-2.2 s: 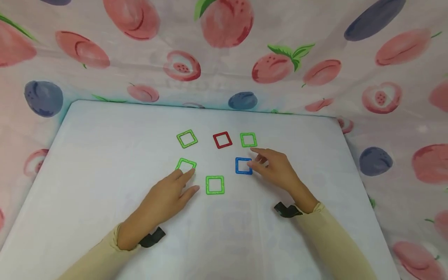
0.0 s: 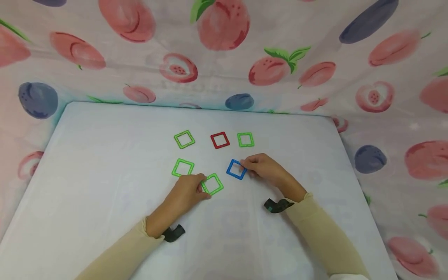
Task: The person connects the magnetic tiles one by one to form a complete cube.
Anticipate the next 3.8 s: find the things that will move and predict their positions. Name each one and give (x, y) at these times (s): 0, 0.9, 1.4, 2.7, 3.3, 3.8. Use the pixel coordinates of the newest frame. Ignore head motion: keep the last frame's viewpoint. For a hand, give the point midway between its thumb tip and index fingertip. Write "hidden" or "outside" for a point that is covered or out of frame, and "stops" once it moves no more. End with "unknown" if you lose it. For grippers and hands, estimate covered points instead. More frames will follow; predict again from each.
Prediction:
blue square magnetic tile: (237, 170) (225, 171) (222, 172) (219, 172) (215, 172) (214, 172)
left hand: (211, 188) (210, 191) (210, 190) (210, 185) (207, 181) (211, 174)
right hand: (241, 166) (229, 168) (226, 172) (224, 175) stops

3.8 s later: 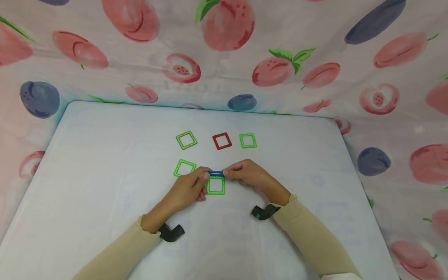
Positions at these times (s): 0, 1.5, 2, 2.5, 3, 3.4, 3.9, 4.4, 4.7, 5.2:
blue square magnetic tile: (216, 173) (210, 183) (206, 183) (206, 184) (206, 183) (206, 181) (202, 179) stops
green square magnetic tile: (185, 170) (185, 170) (185, 170) (184, 170) (190, 163) (210, 155) (218, 166) (214, 169) stops
left hand: (213, 175) (211, 194) (208, 196) (207, 197) (208, 197) (208, 195) (207, 192) stops
right hand: (224, 174) (223, 169) (200, 163) (192, 164) (199, 160) (217, 156) (221, 169) (217, 171) stops

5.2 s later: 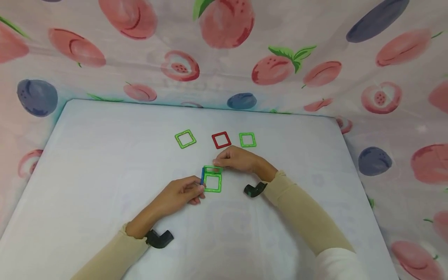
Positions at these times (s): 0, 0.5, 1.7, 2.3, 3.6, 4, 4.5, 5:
blue square magnetic tile: (203, 177) (202, 177) (201, 182) (200, 182) (203, 180) (204, 180) (205, 182) (209, 184)
green square magnetic tile: (213, 170) (211, 168) (207, 167) (207, 167) (203, 165) (203, 165) (204, 166) (203, 170)
olive-green square magnetic tile: (186, 138) (186, 138) (186, 138) (185, 139) (223, 152) (217, 164) (215, 165) (213, 163)
left hand: (206, 189) (206, 188) (203, 168) (202, 169) (201, 168) (201, 168) (202, 173) (205, 165)
right hand: (217, 168) (217, 169) (210, 156) (189, 133) (231, 152) (223, 169) (220, 168) (218, 164)

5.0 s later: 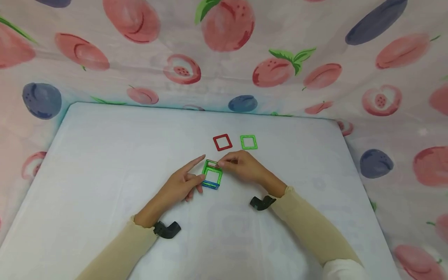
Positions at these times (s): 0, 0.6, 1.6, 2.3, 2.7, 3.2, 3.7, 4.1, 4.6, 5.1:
green square magnetic tile: (249, 142) (249, 142) (249, 143) (249, 147) (247, 154) (230, 174) (224, 173) stops
left hand: (206, 167) (208, 167) (208, 168) (208, 168) (209, 168) (208, 168) (208, 168) (209, 170) (208, 174) (206, 177)
right hand: (219, 166) (225, 151) (250, 139) (253, 146) (249, 156) (231, 178) (224, 178) (223, 172) (221, 181) (222, 177)

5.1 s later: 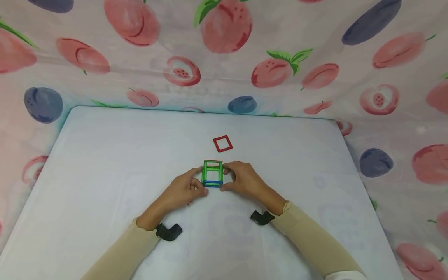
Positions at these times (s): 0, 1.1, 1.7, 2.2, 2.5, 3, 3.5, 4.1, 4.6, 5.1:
red square magnetic tile: (223, 144) (223, 144) (224, 142) (228, 140) (230, 145) (223, 156) (216, 166) (214, 170) stops
left hand: (207, 179) (209, 174) (209, 172) (209, 172) (209, 172) (209, 172) (210, 171) (209, 171) (204, 166) (205, 171)
right hand: (222, 178) (222, 143) (223, 143) (227, 146) (230, 144) (222, 151) (217, 158) (213, 163) (225, 155) (221, 169)

